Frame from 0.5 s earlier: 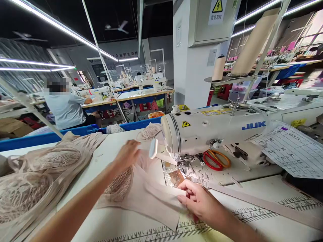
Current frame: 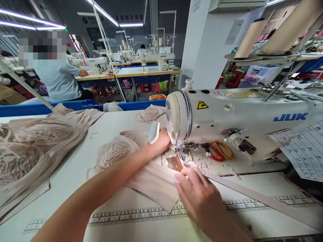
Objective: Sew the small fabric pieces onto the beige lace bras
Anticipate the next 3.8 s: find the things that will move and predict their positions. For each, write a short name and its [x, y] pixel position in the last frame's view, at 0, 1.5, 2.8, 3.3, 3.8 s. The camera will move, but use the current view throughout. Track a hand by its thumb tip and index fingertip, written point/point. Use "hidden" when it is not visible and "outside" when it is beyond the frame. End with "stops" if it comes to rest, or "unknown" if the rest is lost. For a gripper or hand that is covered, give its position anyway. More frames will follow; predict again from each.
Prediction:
beige lace bra: [129, 156] [131, 164] [131, 159] [132, 154] [132, 150]
right hand: [179, 182]/[176, 180] [199, 183]/[184, 182] [190, 178]/[182, 180] [186, 170]/[178, 167] [183, 172]/[178, 167]

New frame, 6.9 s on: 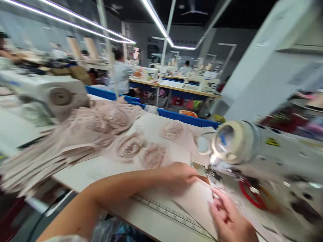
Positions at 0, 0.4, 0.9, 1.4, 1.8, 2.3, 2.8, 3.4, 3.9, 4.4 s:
beige lace bra: [144, 153] [149, 153] [154, 153] [155, 154] [156, 154] [157, 152] [159, 151] [159, 149] stops
left hand: [198, 183]/[192, 184] [197, 178]/[197, 180] [195, 201]/[204, 183] [203, 195]/[204, 187] [202, 190]/[205, 182] [207, 200]/[206, 203] [202, 184]/[204, 188] [201, 178]/[204, 181] [200, 174]/[201, 177] [177, 166]/[188, 162]

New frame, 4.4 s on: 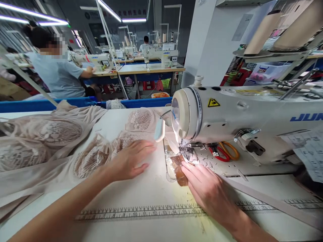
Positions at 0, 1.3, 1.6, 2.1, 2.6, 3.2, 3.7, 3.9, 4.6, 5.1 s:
beige lace bra: [108, 155] [126, 154] [128, 154] [131, 168] [133, 168] [133, 165] [134, 165] [134, 164] [134, 157] [135, 153]
left hand: [145, 161]/[154, 152] [173, 139]/[173, 140] [170, 138]/[173, 140] [168, 198]/[172, 175] [178, 185]/[181, 165] [177, 177]/[180, 158] [174, 174]/[179, 156] [174, 174]/[180, 156] [177, 165]/[177, 167] [176, 158]/[177, 159]
right hand: [194, 176]/[182, 167] [190, 172]/[188, 169] [158, 202]/[156, 208] [194, 191]/[189, 200] [211, 188]/[192, 184] [206, 183]/[189, 180] [203, 181]/[189, 180] [204, 181]/[188, 179] [192, 171]/[183, 164] [193, 171]/[183, 164]

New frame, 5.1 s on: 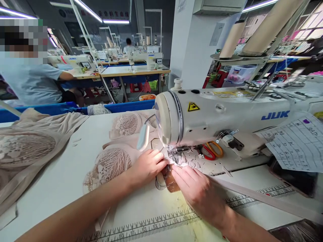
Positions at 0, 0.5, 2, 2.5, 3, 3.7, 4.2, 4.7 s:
beige lace bra: [119, 165] [119, 160] [133, 121] stops
beige lace bra: [21, 151] [21, 151] outside [84, 190] [89, 174] [88, 171] [90, 169] [93, 168]
left hand: [165, 163]/[166, 163] [164, 154]/[164, 156] outside/[15, 156] [114, 180]/[111, 174] [159, 176]/[156, 175] [160, 170]/[164, 169] [161, 190]/[166, 171] [165, 179]/[167, 166]

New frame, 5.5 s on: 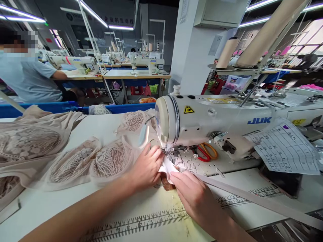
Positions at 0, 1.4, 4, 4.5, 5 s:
beige lace bra: [96, 163] [96, 157] [117, 164] [112, 172] [117, 176]
left hand: [162, 169]/[165, 158] [158, 166]/[163, 166] [158, 139]/[160, 141] [155, 206]/[156, 188] [164, 188]/[165, 169]
right hand: [181, 183]/[168, 181] [177, 178]/[166, 171] [171, 184]/[167, 176] [170, 201]/[164, 208] [187, 186]/[175, 185]

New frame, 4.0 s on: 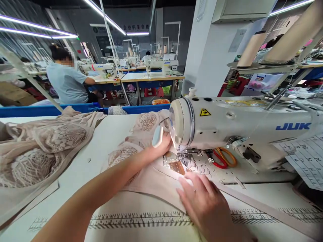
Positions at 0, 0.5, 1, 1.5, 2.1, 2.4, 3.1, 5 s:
beige lace bra: [132, 160] [128, 168] [131, 172] [131, 169] [134, 168] [133, 163] [135, 158] [156, 119]
beige lace bra: [48, 149] [48, 149] [48, 149] [48, 149] [48, 149] [48, 149] [48, 149] [57, 151]
left hand: [171, 140]/[172, 142] [166, 205]/[167, 188] [175, 189]/[177, 170] [173, 184]/[179, 165] [172, 180]/[179, 163] [171, 176]/[177, 160] [174, 166]/[176, 166] [54, 137]/[58, 137]
right hand: [183, 185]/[179, 177] [182, 202]/[175, 209] [200, 190]/[187, 187] [201, 189]/[186, 185] [199, 188]/[185, 182] [194, 182]/[183, 175] [190, 179]/[181, 172] unknown

